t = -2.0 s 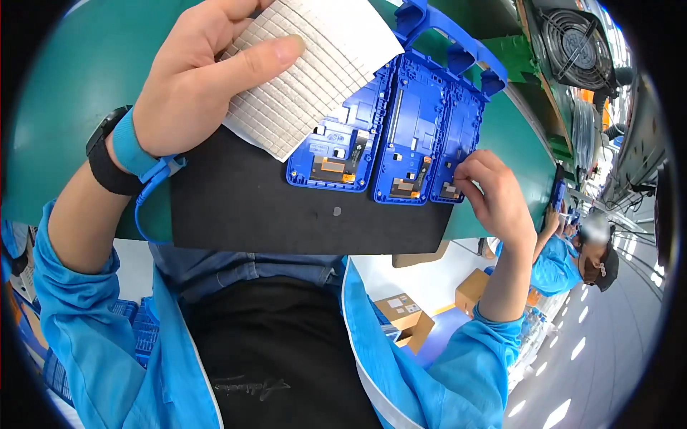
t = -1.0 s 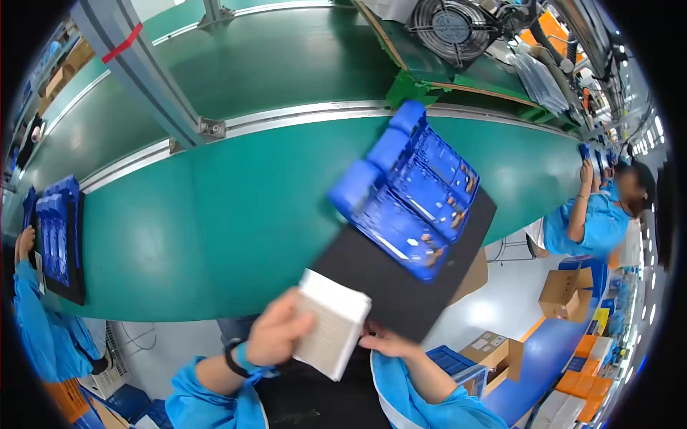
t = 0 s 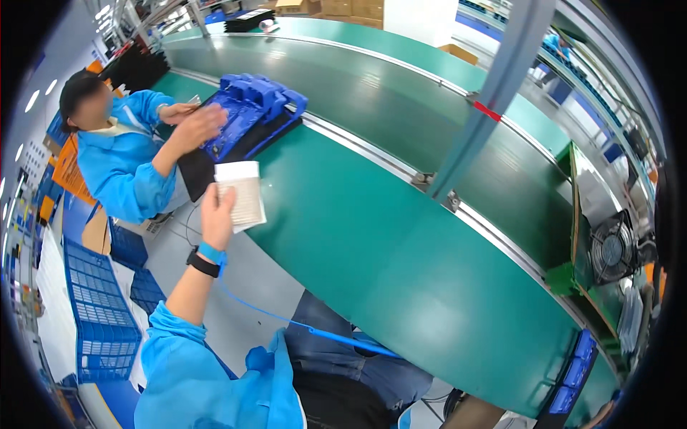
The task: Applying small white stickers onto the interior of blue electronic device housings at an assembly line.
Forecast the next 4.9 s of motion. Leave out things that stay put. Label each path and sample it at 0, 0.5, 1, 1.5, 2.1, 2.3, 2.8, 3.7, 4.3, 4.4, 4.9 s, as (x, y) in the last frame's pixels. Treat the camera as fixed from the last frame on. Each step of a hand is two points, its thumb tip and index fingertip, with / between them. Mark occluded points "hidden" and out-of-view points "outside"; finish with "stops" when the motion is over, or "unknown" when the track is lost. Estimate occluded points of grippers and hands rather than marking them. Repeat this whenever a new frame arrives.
sheet of small stickers: (242, 195) (228, 200) (276, 257) (279, 294) (199, 274) (210, 282) (301, 256) (397, 270) (398, 265) (405, 244) (382, 192)
black foam tray with three blue housings: (231, 134) (231, 134) (231, 134) (258, 139) (291, 200) (332, 252) (410, 315) (400, 324) stops
black foam tray with three blue housings: (252, 134) (252, 134) (252, 134) (283, 133) (319, 192) (359, 235) (429, 288) (415, 301) stops
left hand: (231, 188)/(233, 187) (213, 195)/(220, 188) (259, 249)/(270, 242) (265, 287)/(275, 280) (183, 270)/(189, 257) (192, 276)/(198, 263) (285, 241)/(307, 227) (384, 272)/(403, 256) (374, 278)/(393, 260) (369, 265)/(391, 244) (366, 168)/(381, 162)
right hand: outside (544, 393)/(547, 395) (377, 164)/(370, 175) (339, 130)/(342, 144) (331, 229)/(331, 229) (403, 276)/(396, 269) (502, 344)/(494, 336) (408, 277)/(414, 267) (402, 260)/(401, 263) (396, 260)/(398, 268) (378, 314)/(375, 304)

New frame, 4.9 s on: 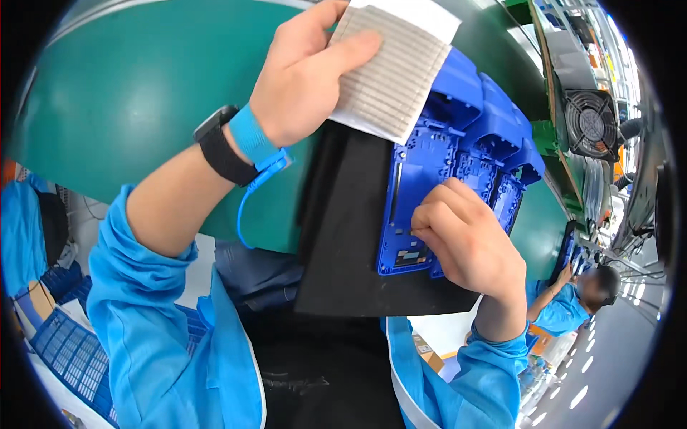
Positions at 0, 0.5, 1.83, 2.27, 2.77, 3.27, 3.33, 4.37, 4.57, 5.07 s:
sheet of small stickers: (392, 66) (405, 97) (413, 100) (416, 105) (434, 111) (439, 158) (439, 156) (429, 119) (438, 135) (427, 133)
left hand: (363, 32)/(372, 19) (405, 67)/(423, 43) (406, 43)/(423, 40) (412, 43)/(427, 41) (435, 79)/(445, 68) (438, 161)/(439, 134) (436, 161)/(438, 134) (412, 107)/(418, 85) (414, 134)/(440, 106) (425, 99)/(427, 77)
right hand: (422, 233)/(424, 228) (420, 234)/(417, 228) (431, 242)/(433, 236) (432, 244)/(433, 236) (460, 235)/(463, 226) (469, 146)/(481, 142) (463, 140)/(474, 136) (475, 225)/(478, 224) (466, 236)/(468, 234) (463, 238)/(465, 236)

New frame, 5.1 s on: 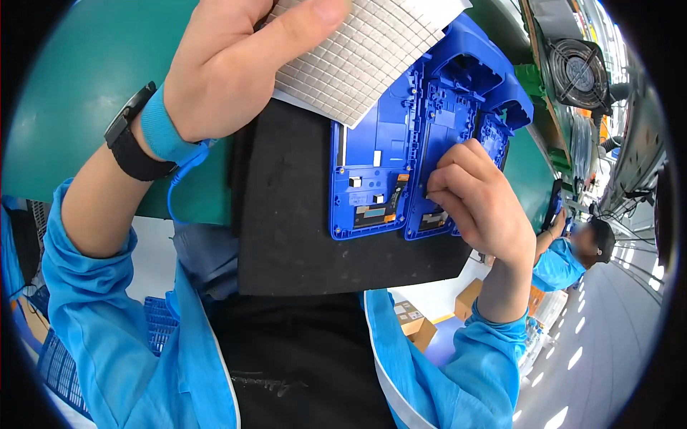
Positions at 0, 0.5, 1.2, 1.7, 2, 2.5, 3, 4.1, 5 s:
sheet of small stickers: (360, 48) (358, 55) (356, 65) (358, 65) (359, 68) (380, 56) (487, 179) (348, 2) (316, 30)
right hand: (438, 194)/(439, 192) (441, 197)/(447, 191) (447, 209)/(452, 201) (446, 207)/(452, 200) (446, 208)/(453, 201) (468, 196)/(473, 185) (497, 189)/(519, 187) (472, 196)/(475, 196) (469, 197)/(472, 197)

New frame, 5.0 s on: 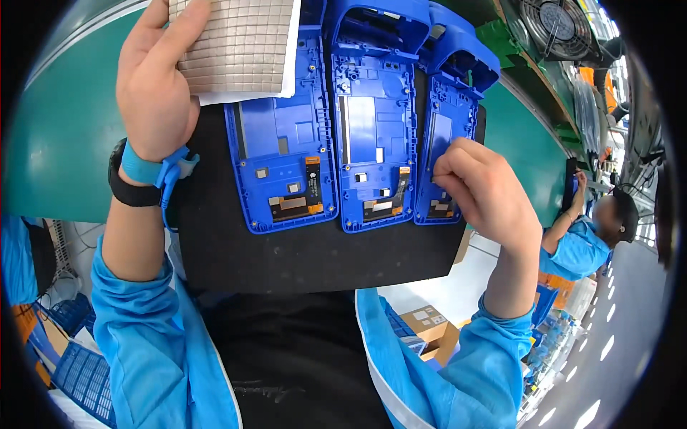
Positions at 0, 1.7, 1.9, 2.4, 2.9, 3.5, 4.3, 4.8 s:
sheet of small stickers: (238, 41) hidden (245, 34) (194, 175) (292, 211) (492, 237) (379, 61) (379, 98)
black foam tray with three blue housings: (335, 166) (335, 166) (335, 166) (341, 159) (415, 163) (534, 191) (567, 177) (567, 177)
right hand: (444, 176)/(446, 175) (455, 186)/(462, 181) (444, 174)/(454, 171) (449, 210)/(467, 185) (493, 223)/(501, 194) (480, 242)/(498, 223) (541, 226)/(544, 220) (411, 99)/(421, 93)

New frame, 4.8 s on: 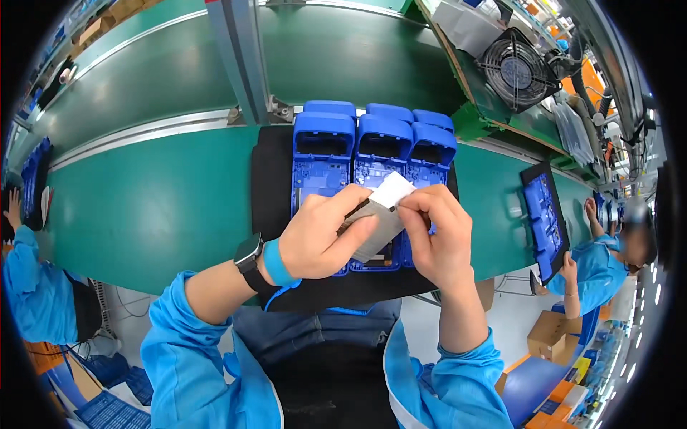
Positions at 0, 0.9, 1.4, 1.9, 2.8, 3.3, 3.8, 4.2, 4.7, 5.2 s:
sheet of small stickers: (379, 217) (312, 149) (267, 138) (263, 145) (262, 146) (262, 146) (260, 147) (264, 149) (264, 151) (299, 156)
left hand: (371, 223)/(375, 203) (300, 148)/(304, 136) (250, 138)/(249, 121) (252, 141)/(250, 125) (253, 137)/(246, 127) (253, 141)/(249, 131) (251, 141)/(246, 133) (253, 141)/(249, 130) (253, 143)/(249, 134) (287, 162)/(288, 144)
right hand: (402, 209)/(406, 206) (390, 217)/(394, 220) (334, 229)/(333, 229) (333, 231)/(332, 231) (336, 228)/(334, 229) (340, 228)/(338, 229) (345, 229)/(342, 229) (354, 241)/(349, 239) (354, 245)/(348, 243) (358, 206)/(357, 200)

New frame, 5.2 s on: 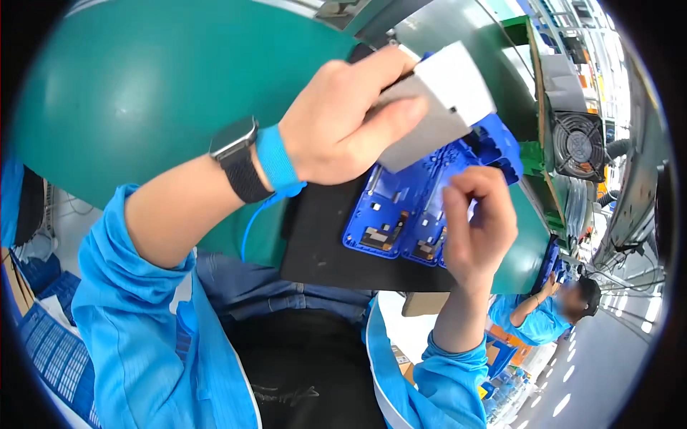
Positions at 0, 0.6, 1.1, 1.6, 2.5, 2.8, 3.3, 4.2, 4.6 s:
sheet of small stickers: (432, 107) (422, 135) (413, 91) (412, 106) (413, 113) (408, 117) (404, 122) (433, 139) (430, 138)
left hand: (418, 105)/(415, 83) (424, 130)/(421, 113) (411, 71)/(423, 53) (402, 89)/(419, 73) (407, 86)/(427, 72) (408, 80)/(427, 67) (408, 77)/(427, 67) (428, 139)/(424, 113) (423, 138)/(423, 115)
right hand: (441, 191)/(448, 186) (451, 145)/(458, 143) (443, 221)/(445, 223) (439, 220)/(441, 221) (439, 221)/(440, 221) (441, 235)/(445, 234) (439, 236)/(443, 234) (467, 164)/(472, 162) (454, 157)/(464, 156)

